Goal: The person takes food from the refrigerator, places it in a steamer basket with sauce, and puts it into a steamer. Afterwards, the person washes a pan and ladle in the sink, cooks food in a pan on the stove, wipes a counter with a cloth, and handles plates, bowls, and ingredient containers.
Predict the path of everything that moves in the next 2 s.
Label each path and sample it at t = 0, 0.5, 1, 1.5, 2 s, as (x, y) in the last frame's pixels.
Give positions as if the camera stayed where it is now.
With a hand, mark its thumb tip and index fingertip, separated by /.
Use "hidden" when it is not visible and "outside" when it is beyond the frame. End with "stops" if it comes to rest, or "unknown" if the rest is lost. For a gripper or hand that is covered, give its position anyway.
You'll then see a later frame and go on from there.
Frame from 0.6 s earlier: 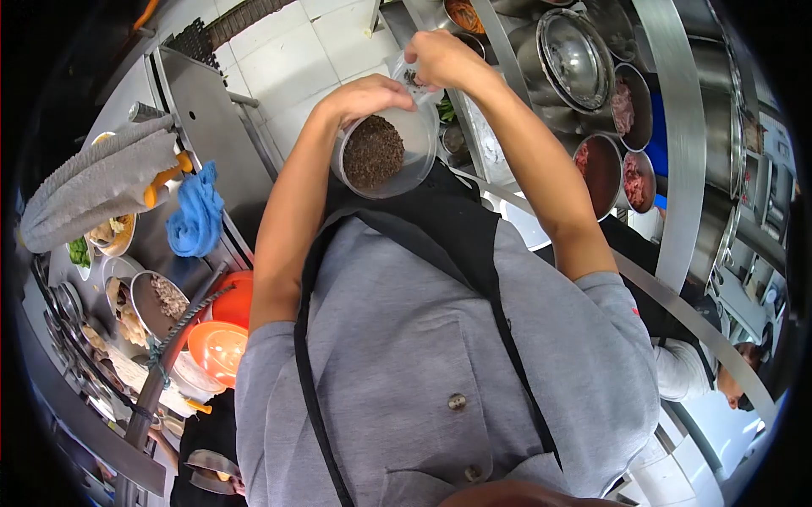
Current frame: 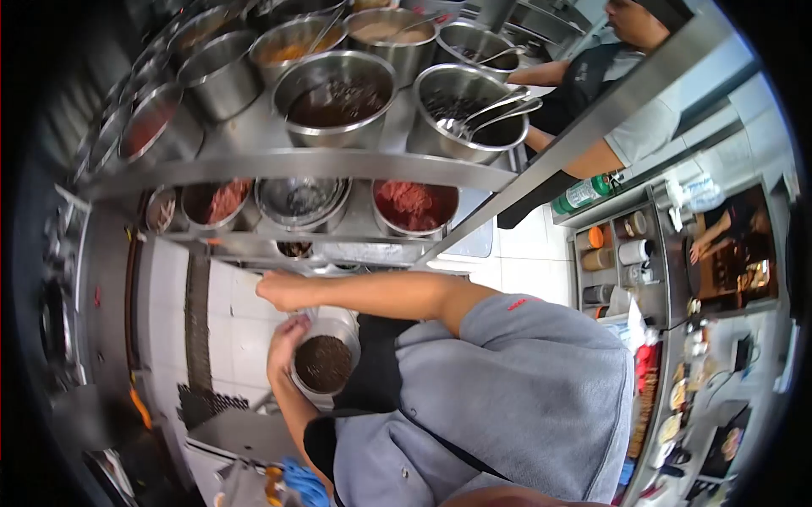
clear plastic tub of dark spice: (324, 355) (322, 354) (319, 378) (320, 360) (306, 301)
round translucent lid: hidden hidden (322, 289) (316, 359) (303, 295)
clear plastic bag: (302, 314) (287, 299) (265, 346) (265, 360) (299, 360)
left hand: (305, 324)/(308, 320) (298, 324)/(302, 317) (281, 369)/(283, 359) (290, 372)/(284, 359) (305, 357)/(320, 361)
right hand: (277, 297)/(273, 297) (321, 285)/(327, 283) (329, 277)/(319, 265) (309, 341)/(304, 341) (302, 283)/(307, 288)

